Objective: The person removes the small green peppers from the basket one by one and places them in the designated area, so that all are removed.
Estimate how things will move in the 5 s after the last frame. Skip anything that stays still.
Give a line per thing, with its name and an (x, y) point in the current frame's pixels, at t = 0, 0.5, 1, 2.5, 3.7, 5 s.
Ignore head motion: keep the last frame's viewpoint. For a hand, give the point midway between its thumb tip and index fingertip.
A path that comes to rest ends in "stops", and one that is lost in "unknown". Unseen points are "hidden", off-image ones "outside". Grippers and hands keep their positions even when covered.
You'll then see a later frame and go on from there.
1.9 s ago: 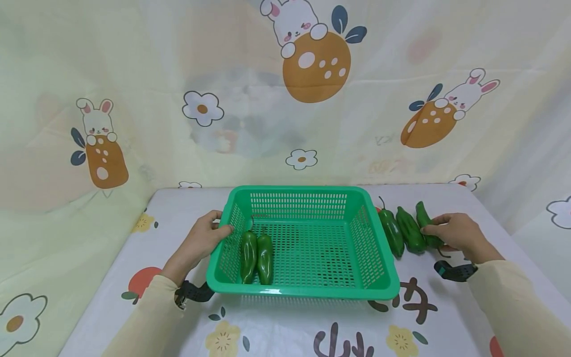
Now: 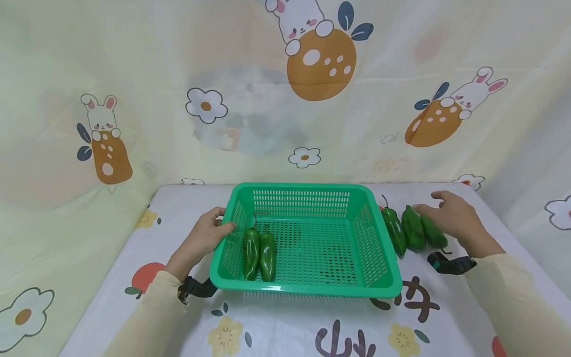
green pepper: (268, 255) (268, 255) (268, 255) (266, 258) (290, 245) (374, 218)
right hand: (430, 201) (373, 182) (312, 196) (273, 243) (291, 222) (376, 195)

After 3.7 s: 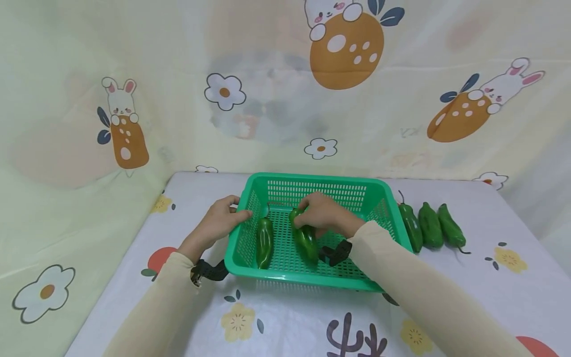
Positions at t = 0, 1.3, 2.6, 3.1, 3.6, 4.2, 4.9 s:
green pepper: (304, 238) (398, 215) (450, 263) (449, 278) (447, 292) (447, 297) (450, 298)
right hand: (306, 215) (396, 191) (440, 236) (439, 249) (435, 263) (431, 267) (431, 267)

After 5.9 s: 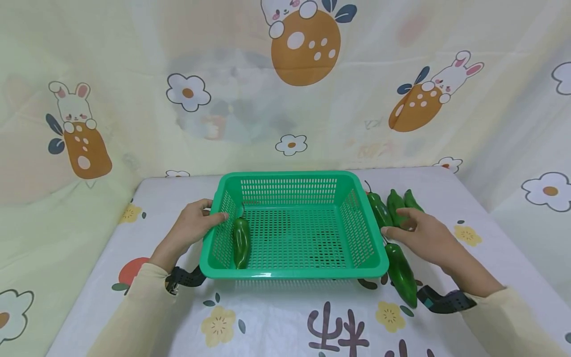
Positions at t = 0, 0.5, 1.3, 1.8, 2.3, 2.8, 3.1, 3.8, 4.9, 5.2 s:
green pepper: (241, 242) (241, 242) (241, 242) (241, 242) (241, 242) (241, 242) (241, 242) (246, 243) (262, 231) (269, 227)
right hand: (395, 219) (372, 204) (330, 200) (300, 204) (273, 208) (258, 212) (255, 214) (249, 231) (264, 212) (272, 209)

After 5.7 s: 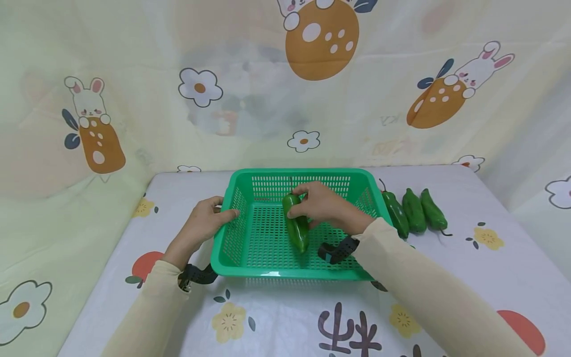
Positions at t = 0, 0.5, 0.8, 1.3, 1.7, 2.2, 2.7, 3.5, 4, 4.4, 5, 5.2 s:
green pepper: (296, 222) (311, 218) (320, 218) (335, 219) (351, 220) (367, 222) (383, 224) (414, 230) (427, 243) (435, 254) (439, 263) (440, 265)
right hand: (298, 203) (312, 200) (322, 198) (337, 197) (352, 198) (368, 199) (384, 201) (413, 209) (427, 218) (435, 229) (439, 238) (440, 240)

